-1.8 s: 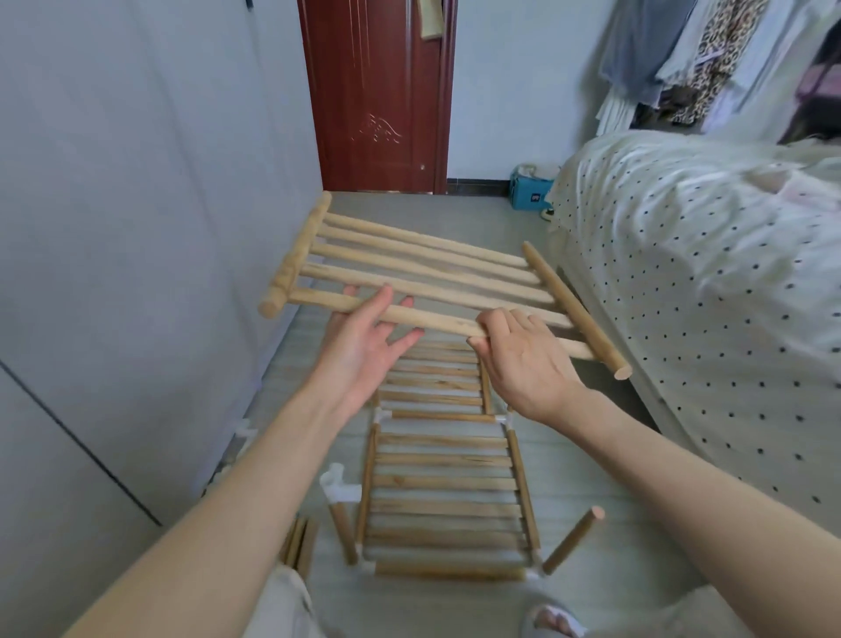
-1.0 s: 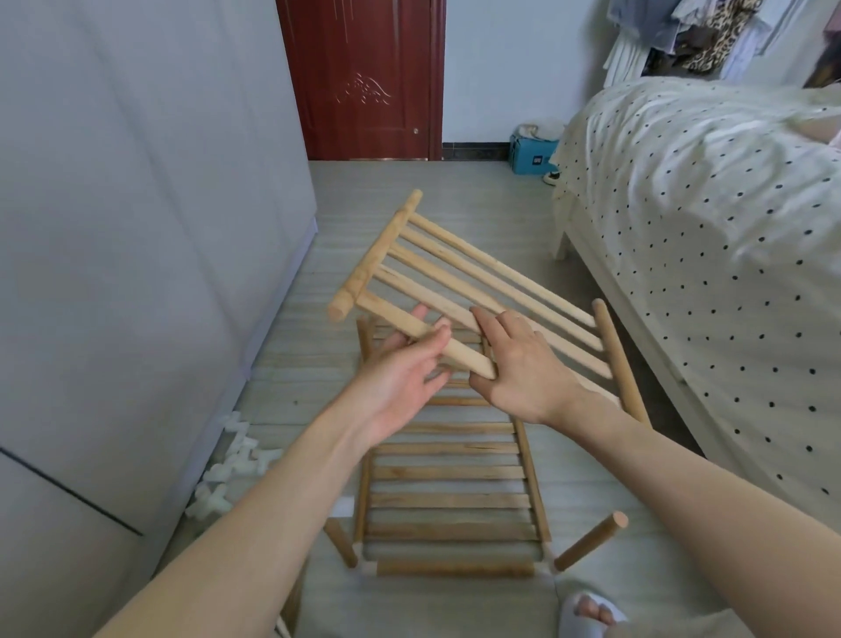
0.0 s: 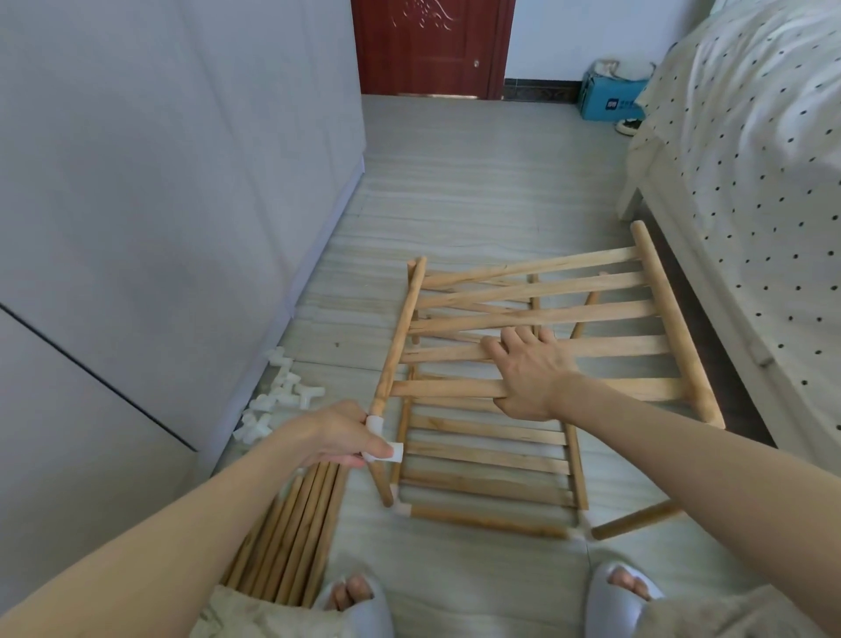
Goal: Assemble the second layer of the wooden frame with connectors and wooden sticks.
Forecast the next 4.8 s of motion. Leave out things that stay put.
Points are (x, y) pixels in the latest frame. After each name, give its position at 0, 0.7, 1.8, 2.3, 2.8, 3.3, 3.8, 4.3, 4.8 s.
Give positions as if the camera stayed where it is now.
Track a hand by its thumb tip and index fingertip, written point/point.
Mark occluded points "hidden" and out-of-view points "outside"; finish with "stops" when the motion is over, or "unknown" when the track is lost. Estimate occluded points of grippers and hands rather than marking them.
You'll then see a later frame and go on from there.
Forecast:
slatted wooden shelf panel: (539, 329) (539, 332) (533, 361) (513, 374) (465, 409) (459, 415) (453, 404) (456, 400) (460, 412)
white plastic connector: (381, 445) (381, 443) (380, 468) (392, 461) (408, 482) (405, 483) (398, 469) (408, 465) (413, 473)
left hand: (395, 453)/(384, 435) (393, 453)/(386, 430) (355, 402)/(374, 394) (370, 399)/(389, 398) (381, 412)/(395, 409) (374, 427)/(394, 415) (384, 417)/(393, 420) (383, 419)/(387, 423) (396, 425)/(414, 432)
right hand: (481, 391)/(482, 337) (481, 392)/(480, 337) (491, 431)/(484, 366) (490, 442)/(485, 383) (455, 483)/(456, 419) (406, 524)/(395, 428) (402, 504)/(384, 437) (408, 499)/(393, 434) (411, 377)/(411, 399)

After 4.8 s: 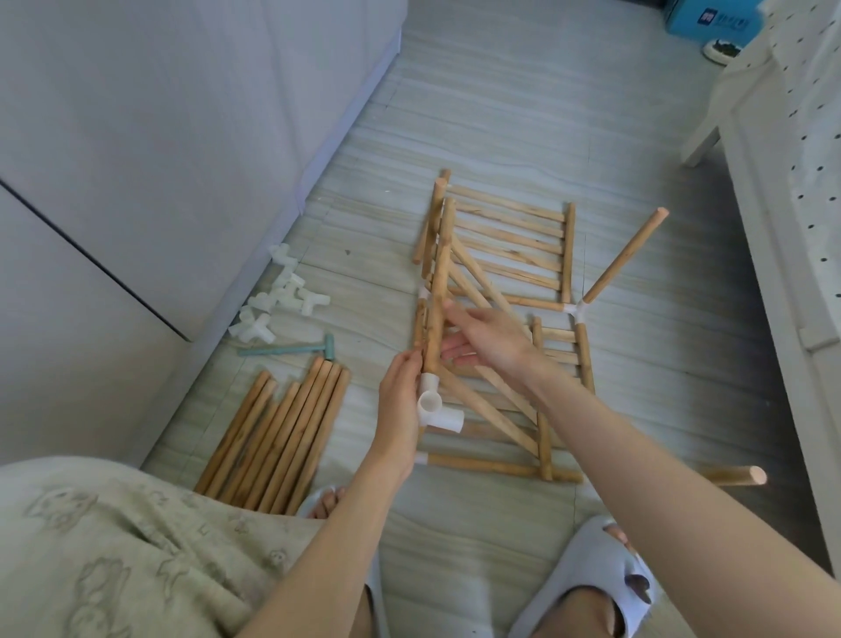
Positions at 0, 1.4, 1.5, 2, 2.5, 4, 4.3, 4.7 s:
slatted wooden shelf panel: (489, 349) (531, 357) (529, 359) (531, 366) (557, 376) (570, 363) (571, 364) (559, 376)
wooden rack base with upright posts: (506, 381) (506, 381) (576, 384) (552, 368) (540, 373) (527, 359) (526, 358) (524, 367)
white plastic connector: (435, 408) (667, 464) (668, 467) (712, 456) (781, 445) (782, 442) stops
left hand: (416, 351)/(436, 362) (598, 434)/(598, 417) (608, 440)/(601, 426) (654, 432)/(636, 438) (496, 428)/(501, 376) (474, 396)/(479, 377) (468, 401)/(474, 380) (401, 397)/(411, 380)
right hand: (441, 301)/(434, 325) (681, 524)/(665, 487) (643, 499)/(631, 479) (673, 466)/(667, 478) (708, 453)/(715, 452) (535, 396)/(538, 383) (538, 406)/(543, 393) (514, 362)/(509, 349)

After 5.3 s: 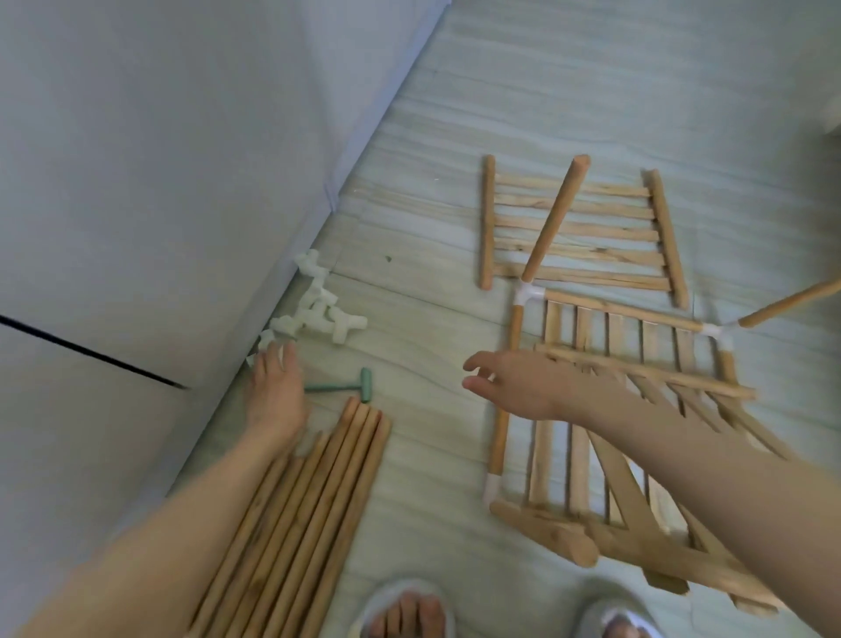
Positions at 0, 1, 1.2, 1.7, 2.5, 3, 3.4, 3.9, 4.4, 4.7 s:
slatted wooden shelf panel: (664, 460) (664, 460) (664, 460) (664, 460) (664, 460) (705, 449) (709, 449) (710, 454) (698, 453) (699, 455)
white plastic connector: (272, 350) (403, 338) (509, 337) (637, 511) (585, 518) (594, 531) (549, 489) (546, 486) (553, 491) (550, 495)
left hand: (292, 383)/(285, 339) (396, 325)/(391, 306) (494, 329)/(474, 304) (595, 489)/(613, 478) (551, 517)/(587, 477) (632, 553)/(639, 542) (570, 502)/(580, 500) (570, 498)/(582, 493) (543, 433)/(559, 446) (597, 421)/(577, 467)
right hand: (460, 374)/(460, 361) (532, 370)/(520, 361) (587, 407)/(566, 361) (667, 550)/(678, 538) (590, 580)/(605, 537) (643, 582)/(637, 525) (657, 527)/(656, 504) (663, 541)/(650, 529) (644, 551)/(633, 524) (642, 551)/(642, 534)

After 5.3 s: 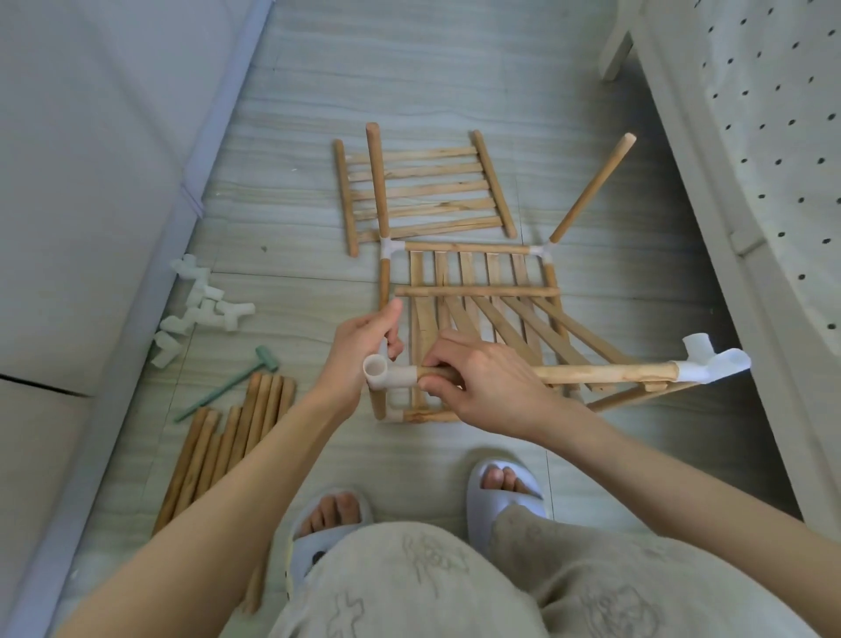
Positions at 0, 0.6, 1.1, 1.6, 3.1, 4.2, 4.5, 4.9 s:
slatted wooden shelf panel: (506, 332) (503, 325) (506, 319) (509, 319) (580, 316) (585, 296) (586, 310) (588, 293)
wooden rack base with upright posts: (473, 322) (473, 322) (470, 321) (464, 319) (495, 319) (505, 324) (506, 337) (497, 332)
white plastic connector: (711, 362) (705, 356) (708, 336) (713, 331) (748, 247) (688, 159) (665, 152) (656, 147)
white plastic connector: (384, 371) (389, 383) (397, 390) (406, 403) (541, 400) (694, 386) (733, 385) (746, 376)
left hand: (403, 298)/(387, 340) (398, 322)/(386, 350) (403, 321)/(397, 357) (425, 339)/(430, 367) (517, 386)/(536, 384) (418, 349)/(417, 346) (434, 391)/(435, 389) (443, 404)/(436, 399)
right hand: (417, 375)/(425, 371) (401, 388)/(418, 379) (417, 378)/(433, 372) (491, 390)/(502, 382) (627, 370)/(614, 336) (710, 303)/(721, 254) (643, 352)/(657, 309) (561, 382)/(559, 348)

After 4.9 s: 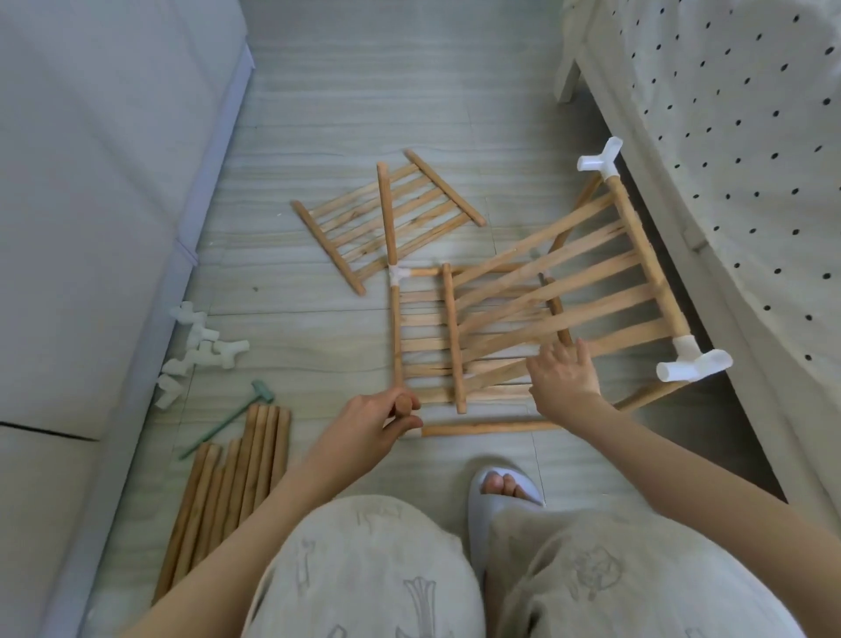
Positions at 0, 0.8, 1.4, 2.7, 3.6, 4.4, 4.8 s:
white plastic connector: (694, 363) (694, 363) (694, 363) (660, 373) (662, 375) (672, 373) (678, 371)
round wooden stick: (279, 460) (281, 515) (397, 347) (537, 376) (529, 378) (522, 384) (510, 395)
left hand: (417, 414)/(411, 411) (297, 450)/(293, 438) (481, 326)/(492, 314) (620, 388)/(616, 377) (613, 388)/(578, 381) (516, 389)/(516, 382) (370, 383)/(384, 367)
right hand: (536, 385)/(532, 353) (461, 402)/(458, 380) (616, 297)/(606, 290) (670, 313)/(644, 305) (646, 316)/(633, 311) (647, 338)/(628, 346) (491, 355)/(485, 357)

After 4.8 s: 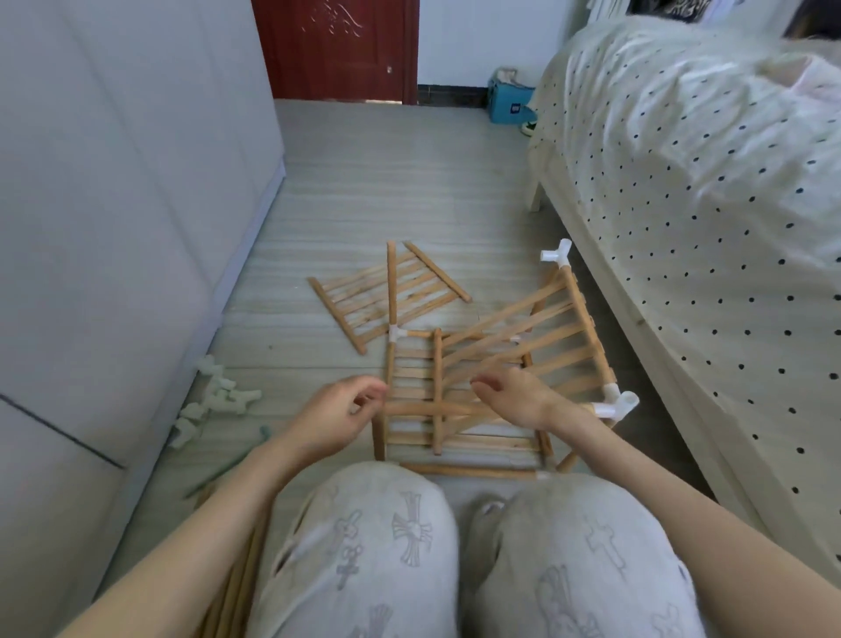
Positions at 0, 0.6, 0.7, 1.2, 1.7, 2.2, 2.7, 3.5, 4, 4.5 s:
white plastic connector: (244, 399) (244, 399) (244, 399) (244, 399) (244, 399) (256, 396) (306, 404) (365, 378) (355, 377) (376, 384)
left hand: (378, 400)/(389, 390) (385, 421)/(388, 408) (385, 419)/(389, 410) (385, 423)/(391, 418) (260, 446)/(257, 434) (262, 404)/(250, 393) (306, 409)/(304, 393) (367, 389)/(353, 359) (357, 385)/(357, 366) (361, 390)/(380, 374)
right hand: (472, 381)/(467, 387) (409, 391)/(422, 421) (411, 387)/(425, 421) (400, 396)/(409, 419) (353, 404)/(354, 414) (347, 408)/(356, 419) (348, 408)/(357, 417) (382, 385)/(380, 375) (399, 381)/(394, 378) (406, 397)/(403, 392)

